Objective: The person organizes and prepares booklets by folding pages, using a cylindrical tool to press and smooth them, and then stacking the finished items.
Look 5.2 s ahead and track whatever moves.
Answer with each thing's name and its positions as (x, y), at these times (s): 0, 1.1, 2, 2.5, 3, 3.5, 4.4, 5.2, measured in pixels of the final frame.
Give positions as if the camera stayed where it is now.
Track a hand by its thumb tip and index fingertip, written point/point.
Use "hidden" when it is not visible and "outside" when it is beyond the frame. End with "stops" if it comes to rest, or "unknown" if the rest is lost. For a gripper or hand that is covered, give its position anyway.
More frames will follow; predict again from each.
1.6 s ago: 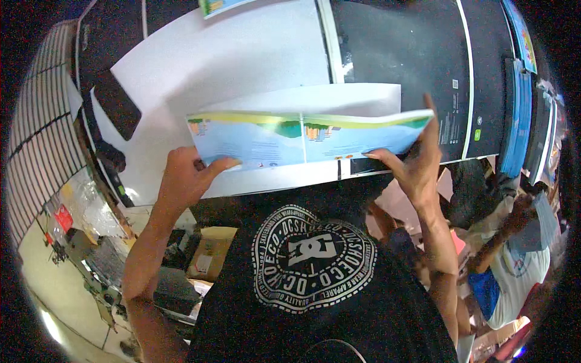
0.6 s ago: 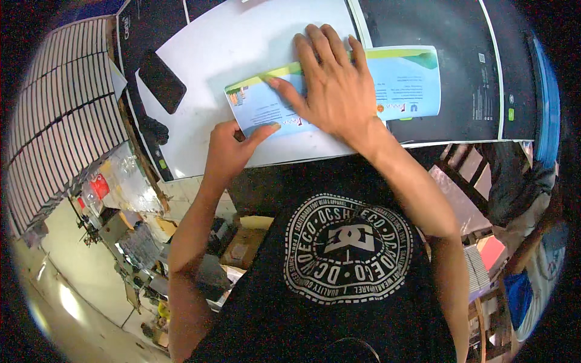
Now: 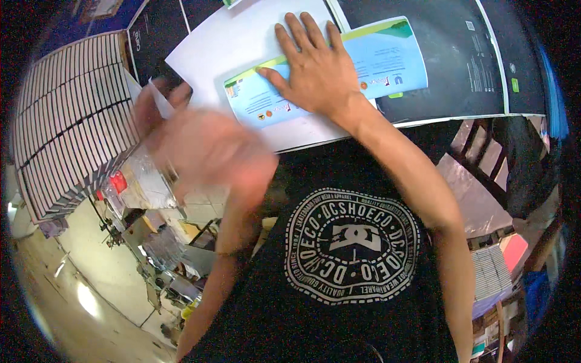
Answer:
bundle of folded blue-green booklet sheets: (322, 77) (331, 73) (327, 76) (329, 74) (323, 79) (337, 69) (318, 75) (327, 69)
left hand: (183, 151)/(160, 100) (222, 85)/(216, 74) (280, 75)/(269, 50) (299, 67)/(282, 44) (309, 66)/(294, 46) (307, 66)/(290, 46) (305, 60)/(293, 44) (318, 54)/(307, 39)
right hand: (267, 67)/(284, 25) (277, 67)/(292, 54) (286, 68)/(289, 59) (302, 52)/(294, 32) (286, 220)/(227, 143) (304, 207)/(253, 107) (335, 46)/(344, 31) (256, 229)/(219, 185)

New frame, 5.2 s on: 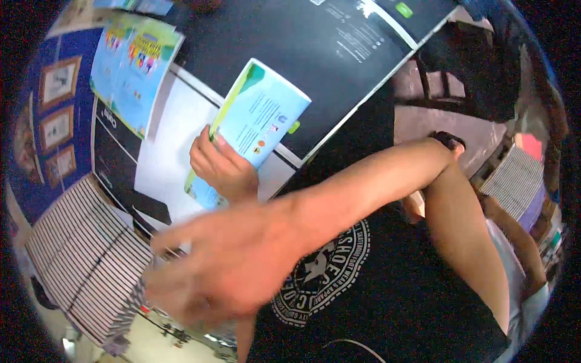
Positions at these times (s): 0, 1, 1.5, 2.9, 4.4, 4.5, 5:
brown cylindrical pressing tool: (202, 5) (202, 5) (202, 5) (196, 7) (211, 21) outside (228, 6)
left hand: (222, 135)/(210, 126) (223, 141)/(207, 134) (207, 144)/(190, 137) (216, 119)/(208, 117) (219, 118)/(214, 114) stops
right hand: (224, 297)/(189, 283) (272, 286)/(158, 232) (221, 149)/(198, 106) (200, 24)/outside (192, 35)/(197, 12) (195, 19)/outside (199, 9)/(219, 8)

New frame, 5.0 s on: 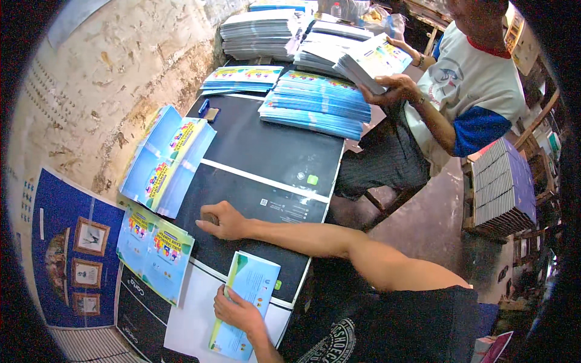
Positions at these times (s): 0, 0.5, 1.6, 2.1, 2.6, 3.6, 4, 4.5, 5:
brown cylindrical pressing tool: (212, 219) (207, 217) (207, 216) (212, 215) (210, 214) (208, 214) (212, 213) (215, 208) (220, 197)
right hand: (197, 224)/(207, 221) (191, 220)/(200, 219) (192, 219)/(206, 223) (204, 216)/(210, 222) (200, 217)/(205, 221) (195, 218)/(204, 222) (196, 217)/(212, 222) (201, 204)/(210, 208) (207, 197)/(216, 196)

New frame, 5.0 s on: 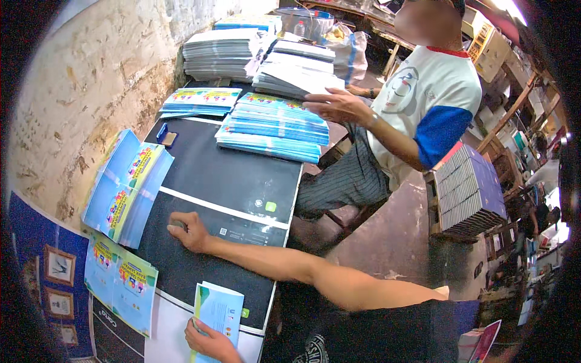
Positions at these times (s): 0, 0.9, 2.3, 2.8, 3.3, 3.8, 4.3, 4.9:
bundle of folded blue-green booklet sheets: (216, 331) (213, 332) (213, 332) (209, 334) (220, 342) (220, 341) (214, 334) (214, 331)
brown cylindrical pressing tool: (180, 227) (181, 239) (266, 340) (246, 307) (250, 350) (246, 353) (234, 335) (237, 318)
left hand: (195, 320)/(190, 320) (243, 330)/(199, 317) (238, 335)/(199, 323) (240, 339)/(200, 324) (239, 358)/(197, 346) (240, 355)/(197, 343) (239, 341)/(197, 328) (240, 340)/(200, 322)
right hand: (167, 227)/(175, 226) (163, 218)/(165, 231) outside/(274, 354) (243, 317)/(241, 312) outside outside (236, 351)/(232, 343) (243, 336)/(244, 325)

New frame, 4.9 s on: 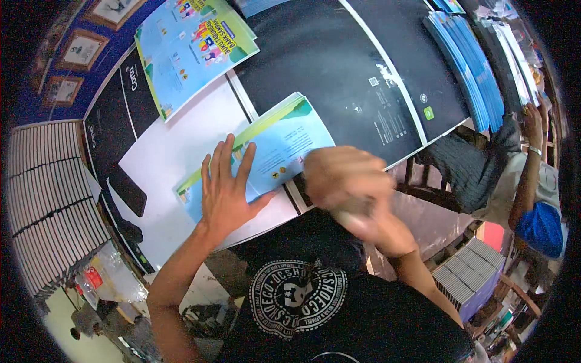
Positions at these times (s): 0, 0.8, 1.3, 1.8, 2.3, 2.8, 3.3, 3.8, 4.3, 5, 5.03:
bundle of folded blue-green booklet sheets: (252, 164) (252, 156) (250, 156) (251, 153) (253, 151) (260, 151) (258, 147) (261, 143) (260, 144) (263, 152) (264, 151)
brown cylindrical pressing tool: (345, 192) (385, 203) (367, 223) (353, 217) (306, 171) (272, 208) (253, 215) (261, 209) (214, 248) (210, 226) (211, 223)
left hand: (267, 194)/(250, 143) (267, 185)/(263, 133) (269, 183)/(263, 132) unknown
right hand: (339, 226)/(334, 204) (352, 204)/(346, 184) (355, 253)/(350, 228) (328, 230)/(327, 215) (309, 154)/(302, 161) (267, 225)/(273, 196) (239, 230)/(249, 211) (249, 229)/(257, 218) (212, 291)/(216, 266) (210, 241)/(206, 230) (209, 242)/(205, 230)

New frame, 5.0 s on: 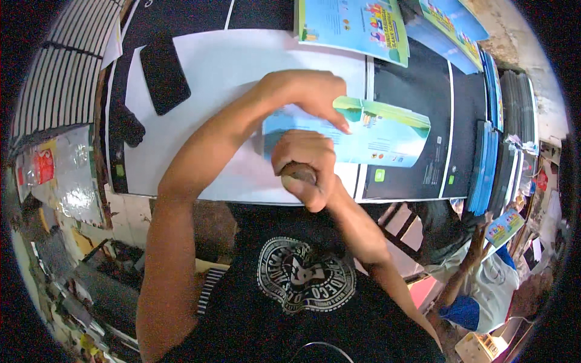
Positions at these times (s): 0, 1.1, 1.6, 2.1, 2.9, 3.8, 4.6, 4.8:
bundle of folded blue-green booklet sheets: (353, 132) (354, 131) (352, 128) (353, 127) (346, 125) hidden (347, 117) (349, 118)
brown cylindrical pressing tool: (299, 170) (381, 179) (418, 169) (418, 169) (433, 166) (415, 173) (398, 155) (428, 233)
left hand: (343, 130)/(330, 108) (339, 130)/(327, 105) (336, 125)/(326, 100) (341, 131)/(342, 84) (342, 156)/(366, 118) unknown
right hand: (281, 188)/(286, 174) (427, 210)/(372, 181) (452, 184)/(420, 160) (435, 168)/(409, 158) (448, 165)/(428, 164) (434, 181)/(416, 161) (417, 145)/(397, 150) (439, 286)/(433, 253)

